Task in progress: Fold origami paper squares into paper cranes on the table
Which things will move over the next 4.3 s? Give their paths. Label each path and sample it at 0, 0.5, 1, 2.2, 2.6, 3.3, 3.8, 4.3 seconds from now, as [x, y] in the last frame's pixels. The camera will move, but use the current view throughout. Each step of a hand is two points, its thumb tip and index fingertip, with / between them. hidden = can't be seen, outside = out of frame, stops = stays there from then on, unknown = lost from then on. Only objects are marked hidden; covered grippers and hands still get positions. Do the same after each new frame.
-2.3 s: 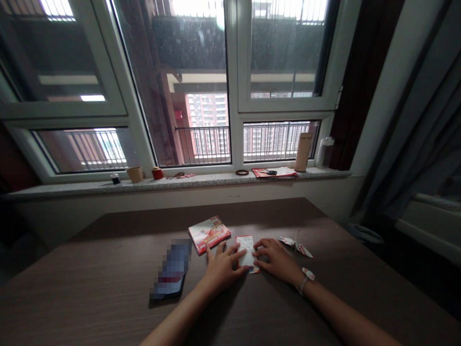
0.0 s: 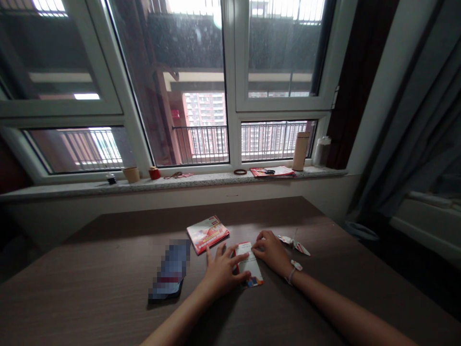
right hand: [253, 248]/[253, 250] [251, 240]/[250, 242] [251, 242]/[249, 243] [258, 267]/[251, 252] [263, 282]/[251, 251] [261, 279]/[253, 252] [256, 259]/[255, 256] [264, 283]/[254, 254]

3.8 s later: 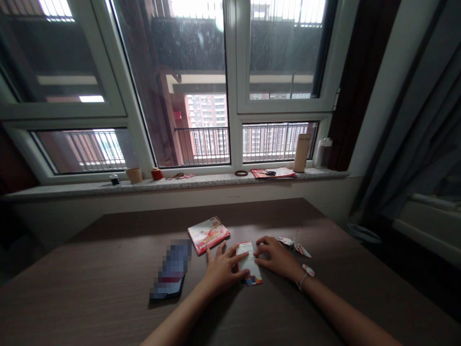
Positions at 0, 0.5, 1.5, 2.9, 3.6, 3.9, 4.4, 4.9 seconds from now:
white printed origami paper with red edge: [249, 263] [248, 263] [249, 264] [245, 256] stops
left hand: [249, 273]/[249, 254] [249, 273]/[249, 254] [249, 276]/[248, 253] [240, 263]/[242, 246] [240, 264]/[244, 252] [239, 264]/[243, 254] [239, 265]/[243, 256] [239, 264]/[242, 258]
right hand: [257, 260]/[256, 257] [264, 285]/[254, 255] [261, 259]/[256, 255] [259, 256]/[252, 251] [256, 264]/[252, 260] [257, 265]/[254, 261] [256, 265]/[254, 265] [255, 261]/[252, 263]

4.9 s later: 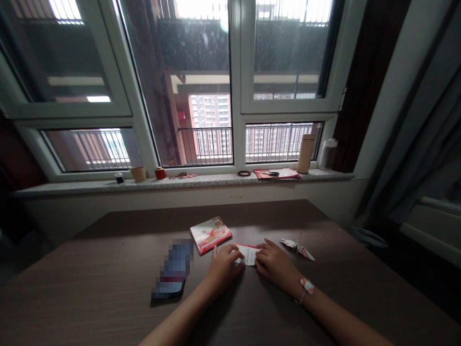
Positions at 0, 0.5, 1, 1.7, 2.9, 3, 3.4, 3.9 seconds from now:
left hand: [241, 265]/[244, 259] [242, 264]/[245, 258] [246, 269]/[249, 263] [245, 270]/[250, 256] stops
right hand: [258, 262]/[254, 264] [254, 257]/[253, 254] [258, 252]/[260, 254] [258, 253]/[252, 248] [257, 255]/[252, 251] [256, 257]/[253, 252] [257, 255]/[251, 250] [256, 255]/[251, 248]

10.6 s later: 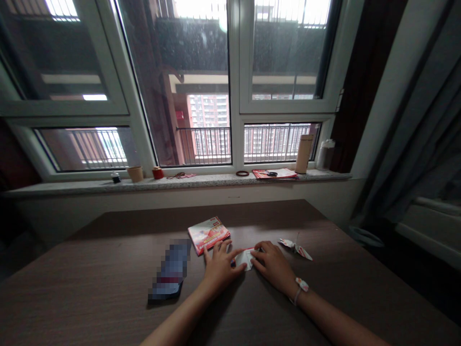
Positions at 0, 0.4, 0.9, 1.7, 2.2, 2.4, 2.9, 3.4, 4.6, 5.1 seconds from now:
right hand: [252, 260]/[250, 256] [253, 260]/[249, 256] [253, 260]/[249, 256] [252, 266]/[250, 255] [251, 260]/[250, 257] [251, 261]/[251, 257] [252, 266]/[251, 255] [255, 266]/[252, 266] [254, 264]/[256, 260] [256, 259]/[256, 260]

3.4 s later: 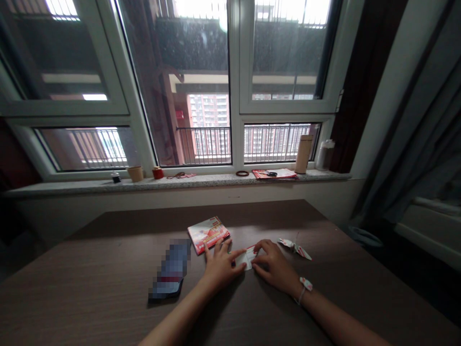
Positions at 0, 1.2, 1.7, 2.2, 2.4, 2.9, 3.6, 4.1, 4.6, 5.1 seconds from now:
right hand: [255, 265]/[252, 266] [253, 263]/[256, 260] [255, 259]/[256, 260] [255, 259]/[255, 263] [257, 255]/[259, 260] [262, 247]/[263, 251] [261, 247]/[261, 249] [257, 252]/[261, 251] [255, 260]/[258, 247] [251, 268]/[255, 250]

